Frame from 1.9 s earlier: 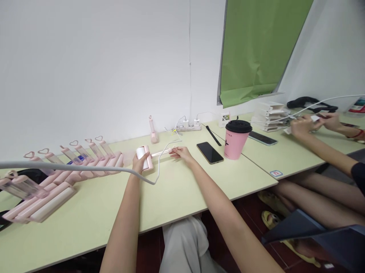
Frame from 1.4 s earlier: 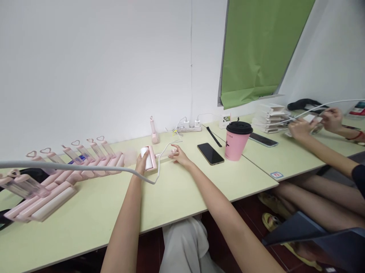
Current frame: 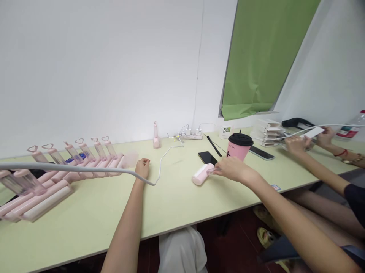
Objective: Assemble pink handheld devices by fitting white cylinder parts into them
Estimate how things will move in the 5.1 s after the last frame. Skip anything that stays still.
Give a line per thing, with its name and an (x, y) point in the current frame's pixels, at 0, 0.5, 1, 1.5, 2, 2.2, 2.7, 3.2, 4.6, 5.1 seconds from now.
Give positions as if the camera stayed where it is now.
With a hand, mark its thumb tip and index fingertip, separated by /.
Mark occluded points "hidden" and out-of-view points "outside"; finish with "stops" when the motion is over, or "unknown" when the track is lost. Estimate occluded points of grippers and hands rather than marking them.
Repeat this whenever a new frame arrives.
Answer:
pink lint roller: (204, 174) (172, 151) (198, 167) (180, 162) (170, 155) (192, 167) (177, 173) (165, 158) stops
translucent pink roller cover: (131, 160) (131, 160) (131, 160) (131, 160) (131, 160) (131, 160) (132, 161) (150, 156) (157, 154) (159, 158)
left hand: (148, 161)/(150, 161) (149, 162)/(151, 163) (150, 164)/(151, 164) (149, 163)/(150, 165) (145, 161)/(146, 161) (138, 163)/(137, 157) (142, 162)/(136, 156) (146, 154)/(145, 151) (154, 156)/(155, 152) (156, 157)/(157, 158)
right hand: (209, 172)/(218, 172) (175, 156)/(177, 157) (213, 167)/(212, 167) (193, 168)/(185, 163) (183, 160)/(176, 158) (213, 170)/(199, 166) (193, 178)/(184, 169) (174, 163)/(174, 160) (177, 162)/(176, 158) (177, 163)/(177, 159)

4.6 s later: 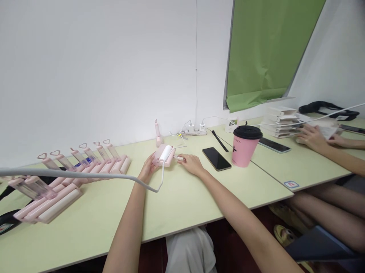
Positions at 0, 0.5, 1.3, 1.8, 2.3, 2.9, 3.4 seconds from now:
left hand: (155, 156)/(157, 152) (157, 158)/(158, 158) (160, 158)/(159, 159) (164, 160)/(163, 159) (155, 154)/(163, 153) (166, 159)/(163, 153) (165, 160)/(163, 154)

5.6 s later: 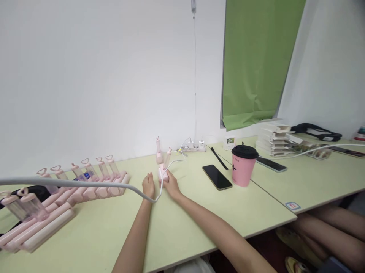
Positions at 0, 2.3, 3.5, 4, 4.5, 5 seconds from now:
pink lint roller: (164, 171) (68, 223) stops
pink lint roller frame: (160, 155) (162, 156) (163, 181) (169, 177) (161, 178) (159, 174)
translucent pink roller cover: hidden (167, 157) (157, 181) (142, 179) (134, 186) (134, 186)
white cylinder roll: hidden hidden hidden (164, 175) (156, 173) (157, 172)
clear pink handle tube: (159, 146) (162, 146) (174, 182) (178, 179) (171, 180) (182, 175)
pink heart-shaped cap: (158, 138) (160, 138) (183, 183) (186, 178) (181, 180) hidden
left hand: (151, 174)/(155, 179) (166, 158)/(160, 158) (161, 175)/(155, 170) (147, 180)/(141, 174) (165, 177)/(162, 176) (160, 177)/(152, 171)
right hand: (162, 179)/(164, 168) (174, 185)/(173, 187) (176, 184)/(179, 181) (179, 177)/(183, 179) (173, 184)/(176, 177) (190, 177)/(191, 178)

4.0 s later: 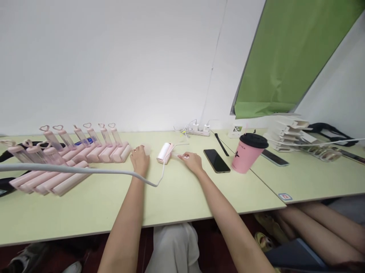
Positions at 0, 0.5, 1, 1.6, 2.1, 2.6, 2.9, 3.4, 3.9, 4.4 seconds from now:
pink lint roller frame: (168, 154) (161, 154) (159, 150) (144, 154) (144, 154) (144, 154) (144, 154) (146, 152) (165, 149) (174, 153)
translucent pink roller cover: (143, 151) (135, 155) stops
white cylinder roll: (164, 151) (156, 148) (157, 147) (148, 152) (148, 152) (148, 152) (148, 152) (150, 149) (168, 147) (170, 152)
clear pink handle tube: (178, 156) (172, 156) (182, 153) (175, 159) (177, 164) (172, 159) (175, 161) (176, 161) (195, 151) (195, 151)
pink heart-shaped cap: (186, 157) (181, 158) hidden hidden hidden (188, 157) (194, 157) (202, 158) stops
left hand: (147, 153)/(142, 147) (166, 153)/(162, 151) (160, 152)/(152, 145) (170, 160)/(172, 159) (173, 165)/(170, 166) (170, 163)/(166, 160) (171, 162)/(170, 157) (151, 155)/(145, 146) (165, 154)/(163, 145) (177, 157)/(173, 145)
right hand: (178, 156)/(182, 157) (173, 161)/(176, 155) (189, 157)/(190, 158) (179, 160)/(178, 159) (181, 164)/(181, 164) (185, 154)/(189, 158) (191, 153)/(195, 153) (171, 163)/(170, 159) (178, 153)/(178, 148) (178, 149)/(178, 149)

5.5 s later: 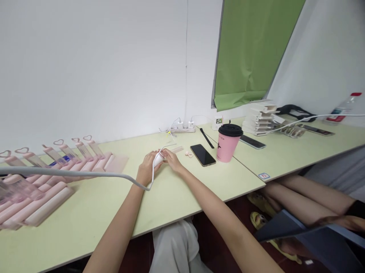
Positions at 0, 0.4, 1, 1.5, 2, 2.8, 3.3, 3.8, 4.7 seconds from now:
pink lint roller frame: (160, 159) (160, 160) (155, 163) (157, 163) (155, 165) (154, 168) (152, 164) (148, 164) (116, 190)
left hand: (162, 163)/(160, 152) (164, 160)/(160, 149) (163, 163)/(159, 150) (162, 162)/(157, 160) (160, 165)/(156, 158) (159, 168)/(156, 163) (158, 164)/(153, 159) (158, 163)/(155, 159) (163, 169)/(155, 148)
right hand: (163, 152)/(159, 152) (159, 155)/(160, 153) (157, 158)/(160, 158) (160, 156)/(158, 156) (159, 163)/(153, 158) (157, 166)/(151, 161) (153, 162)/(152, 158) (155, 162)/(151, 157) (163, 168)/(161, 158)

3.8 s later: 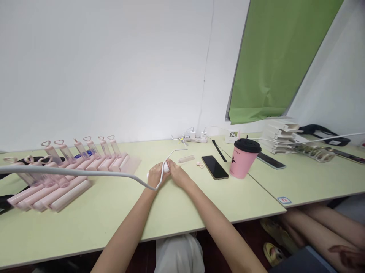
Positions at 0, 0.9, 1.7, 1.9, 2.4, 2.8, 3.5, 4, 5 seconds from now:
pink lint roller frame: (164, 169) (135, 190) stops
white cylinder roll: (165, 167) (170, 170) (172, 168) (172, 168) (173, 168) (172, 168) (171, 169) (172, 169) (180, 162)
round pink end cap: hidden hidden hidden hidden hidden hidden hidden (181, 168) (191, 156)
left hand: (169, 170)/(166, 165) (173, 177)/(168, 155) (165, 171)/(161, 165) (168, 173)/(167, 161) (169, 172)/(171, 164) (169, 173)/(171, 165) (168, 172)/(170, 164) (168, 172)/(170, 164) (184, 165)/(181, 157)
right hand: (167, 168)/(163, 162) (172, 175)/(172, 165) (179, 169)/(180, 165) (178, 172)/(180, 163) (179, 172)/(182, 170) (178, 174)/(180, 166) (178, 175)/(179, 165) (180, 173)/(180, 165) (188, 159)/(189, 151)

